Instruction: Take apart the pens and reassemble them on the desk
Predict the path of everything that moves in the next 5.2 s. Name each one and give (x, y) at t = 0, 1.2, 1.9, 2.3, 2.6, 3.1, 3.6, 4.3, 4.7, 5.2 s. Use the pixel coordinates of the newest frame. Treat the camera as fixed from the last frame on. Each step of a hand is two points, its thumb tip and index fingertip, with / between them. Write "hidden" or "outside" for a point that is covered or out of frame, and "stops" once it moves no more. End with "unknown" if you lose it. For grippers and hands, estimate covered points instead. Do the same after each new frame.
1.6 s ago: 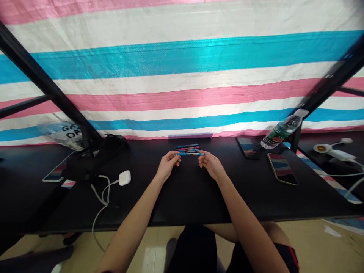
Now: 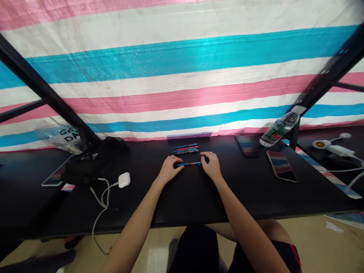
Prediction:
black pen with clear barrel: (187, 152) (186, 154) (187, 155) (187, 156) (186, 156) (188, 155) (189, 155) (200, 152) (205, 152) (205, 152)
left hand: (183, 165)/(184, 162) (176, 159)/(178, 156) (176, 155)/(177, 156) (176, 154)/(175, 160) (176, 153)/(176, 159) (181, 157)/(180, 155) (180, 156)/(180, 156) (175, 154)/(175, 154) (175, 155)/(175, 154) (169, 151)/(169, 151)
right hand: (203, 157)/(199, 154) (199, 158)/(197, 151) (202, 153)/(200, 154) (200, 155)/(199, 156) (199, 155)/(199, 155) (200, 155)/(200, 155) (199, 155)/(199, 155) (209, 151)/(210, 152) stops

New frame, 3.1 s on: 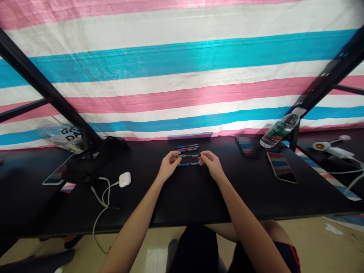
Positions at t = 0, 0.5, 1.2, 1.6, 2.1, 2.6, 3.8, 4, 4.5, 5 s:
black pen with clear barrel: (189, 155) (190, 155) (201, 153) (206, 153) (206, 152) stops
black pen grip section: hidden hidden (179, 154) (178, 155) (173, 152) (174, 153) (163, 154) (161, 154) (168, 156) (173, 157)
left hand: (182, 157)/(181, 155) (181, 156)/(181, 156) (176, 154)/(176, 154) (175, 155)/(175, 154) (170, 151)/(170, 151) (171, 153)/(171, 152) unknown
right hand: (201, 155)/(201, 155) (200, 155)/(200, 155) (210, 152)/(211, 153) (212, 152)/(213, 153) (211, 152)/(212, 153) (211, 152)/(212, 153) (208, 152)/(207, 152) stops

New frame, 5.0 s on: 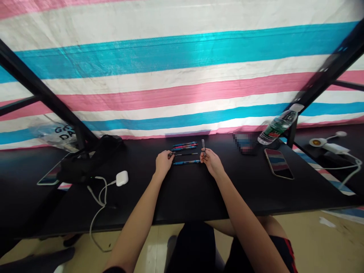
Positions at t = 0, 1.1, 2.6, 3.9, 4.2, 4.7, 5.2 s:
black pen grip section: (171, 155) (171, 152) (171, 154) (175, 155) (175, 155) (173, 148) (177, 149)
thin pen refill: (187, 154) (187, 154) (187, 154) (188, 155) (187, 155) (177, 144) (183, 146)
left hand: (173, 155)/(174, 156) (176, 152)/(176, 152) (167, 157)/(171, 155) (175, 157)/(178, 155) (176, 157)/(179, 155) (174, 152)/(176, 148) (177, 151)/(179, 148)
right hand: (204, 150)/(203, 150) (204, 151)/(203, 150) (207, 156)/(205, 153) (201, 156)/(197, 154) (200, 156)/(196, 154) (205, 155)/(206, 152) (205, 149)/(203, 149)

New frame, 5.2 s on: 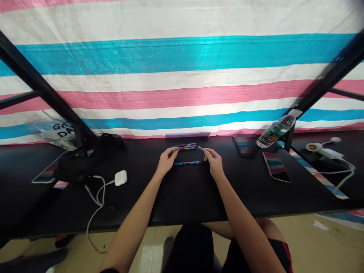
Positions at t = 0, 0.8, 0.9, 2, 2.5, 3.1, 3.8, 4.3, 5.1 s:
black pen with clear barrel: (203, 150) (198, 151) (197, 151) (191, 153) stops
left hand: (178, 152)/(179, 149) (180, 152)/(180, 155) (180, 152)/(180, 155) (183, 153)/(182, 156) (181, 152)/(180, 156) (179, 151)/(179, 154) (181, 152)/(182, 153) (182, 152)/(181, 156) (182, 154)/(181, 152)

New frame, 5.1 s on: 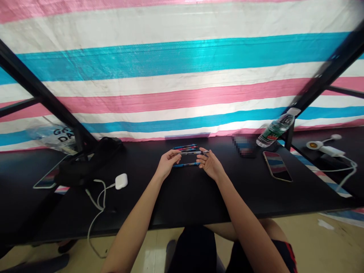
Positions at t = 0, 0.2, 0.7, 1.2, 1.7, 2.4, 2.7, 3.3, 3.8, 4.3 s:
black pen with clear barrel: (191, 153) (191, 153) (191, 154) (188, 158) (188, 162) stops
left hand: (182, 155)/(181, 154) (182, 155)/(181, 153) (182, 156)/(181, 155) (179, 158)/(180, 159) (177, 158)/(178, 161) (171, 155)/(172, 152) (171, 156)/(173, 152) (173, 151)/(174, 156) (174, 151)/(173, 160) (175, 152)/(176, 151)
right hand: (209, 149)/(200, 149) (208, 151)/(200, 151) (207, 152)/(201, 151) (198, 156)/(197, 157) (198, 157)/(196, 157) (198, 151)/(196, 147) (197, 153)/(194, 148) (196, 152)/(194, 150) stops

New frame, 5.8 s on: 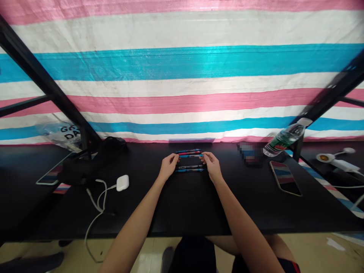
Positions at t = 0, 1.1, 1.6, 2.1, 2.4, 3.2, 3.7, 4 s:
blue pen: (191, 156) (203, 154) (203, 155) (206, 152) (207, 150) (208, 151) (205, 150) (207, 156)
left hand: (179, 156)/(180, 160) (173, 152)/(174, 154) (173, 152)/(173, 153) (173, 154)/(171, 154) (174, 157)/(173, 150) (172, 154)/(174, 150) (175, 157)/(175, 151) (175, 158)/(176, 153)
right hand: (204, 154)/(202, 155) (209, 154)/(208, 155) (209, 154)/(208, 155) (210, 153)/(210, 154) (209, 154)/(211, 155) (207, 155)/(208, 152) (204, 155)/(205, 152) (209, 159)/(207, 157)

